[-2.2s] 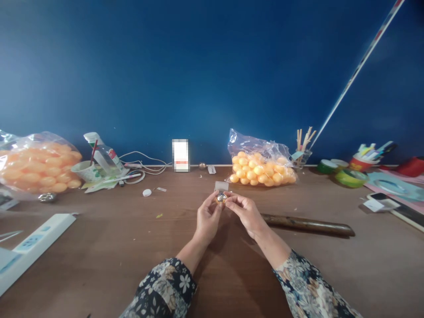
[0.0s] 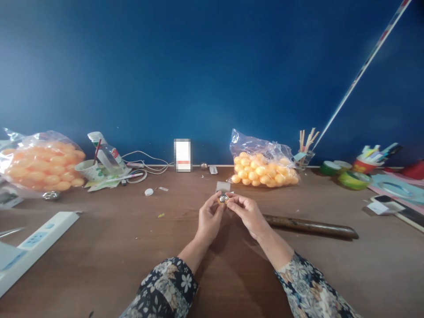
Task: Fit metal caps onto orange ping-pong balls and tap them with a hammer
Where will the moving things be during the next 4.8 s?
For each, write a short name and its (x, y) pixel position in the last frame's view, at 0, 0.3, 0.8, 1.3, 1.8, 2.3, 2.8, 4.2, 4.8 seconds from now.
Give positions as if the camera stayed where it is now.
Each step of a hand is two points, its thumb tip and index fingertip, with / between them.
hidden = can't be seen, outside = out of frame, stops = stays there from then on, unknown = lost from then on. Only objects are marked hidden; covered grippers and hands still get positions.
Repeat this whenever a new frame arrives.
orange ping-pong ball with metal cap: (223, 200) (223, 199) (223, 200) (224, 201) (225, 201) (223, 203) (214, 200) (221, 202) (216, 201)
left hand: (225, 204)/(221, 192) (226, 204)/(221, 193) (225, 205)/(222, 194) (225, 205)/(223, 194) (225, 206)/(223, 195) (225, 205)/(222, 196) (211, 196)/(212, 194) (219, 200)/(218, 194) (215, 199)/(213, 193)

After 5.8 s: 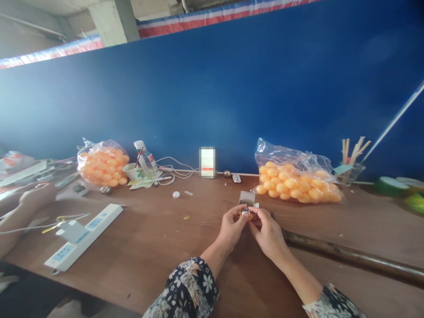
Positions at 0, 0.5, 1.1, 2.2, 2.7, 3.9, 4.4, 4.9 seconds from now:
left hand: (249, 213)/(247, 206) (249, 213)/(247, 206) (249, 213)/(246, 205) (250, 212)/(251, 209) (250, 214)/(255, 208) stops

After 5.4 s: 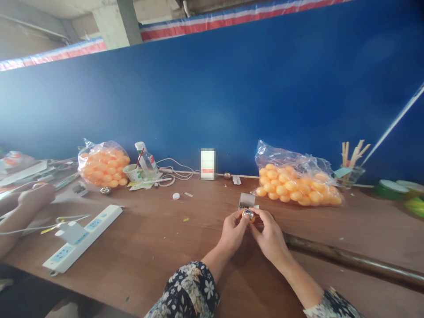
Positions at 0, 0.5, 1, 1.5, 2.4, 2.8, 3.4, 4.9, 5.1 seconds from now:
claw hammer with wooden handle: (337, 255) (337, 255) (337, 255) (337, 270) (307, 260) stops
left hand: (249, 214)/(254, 211) (249, 214)/(254, 211) (244, 211)/(245, 206) (244, 213)/(246, 210) (250, 216)/(251, 215) stops
right hand: (250, 220)/(249, 211) (249, 219)/(249, 211) (267, 223)/(268, 208) (334, 275)/(328, 255) (305, 248)/(302, 250) (307, 249)/(302, 249) (308, 250)/(303, 250) (301, 253)/(300, 249) (295, 259)/(296, 248)

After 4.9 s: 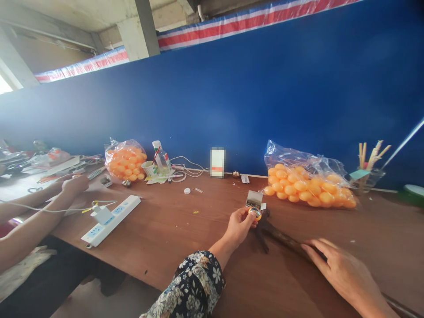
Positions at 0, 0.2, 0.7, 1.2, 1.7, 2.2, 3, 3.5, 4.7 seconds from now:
claw hammer with wooden handle: (310, 253) (311, 254) (329, 236) stops
right hand: (305, 248)/(306, 246) (299, 254)/(302, 245) (315, 241)/(314, 224) (255, 230)/(254, 210) (257, 233)/(256, 211) (257, 233)/(255, 211) (257, 233)/(254, 211) (255, 231)/(256, 209) (261, 225)/(259, 208)

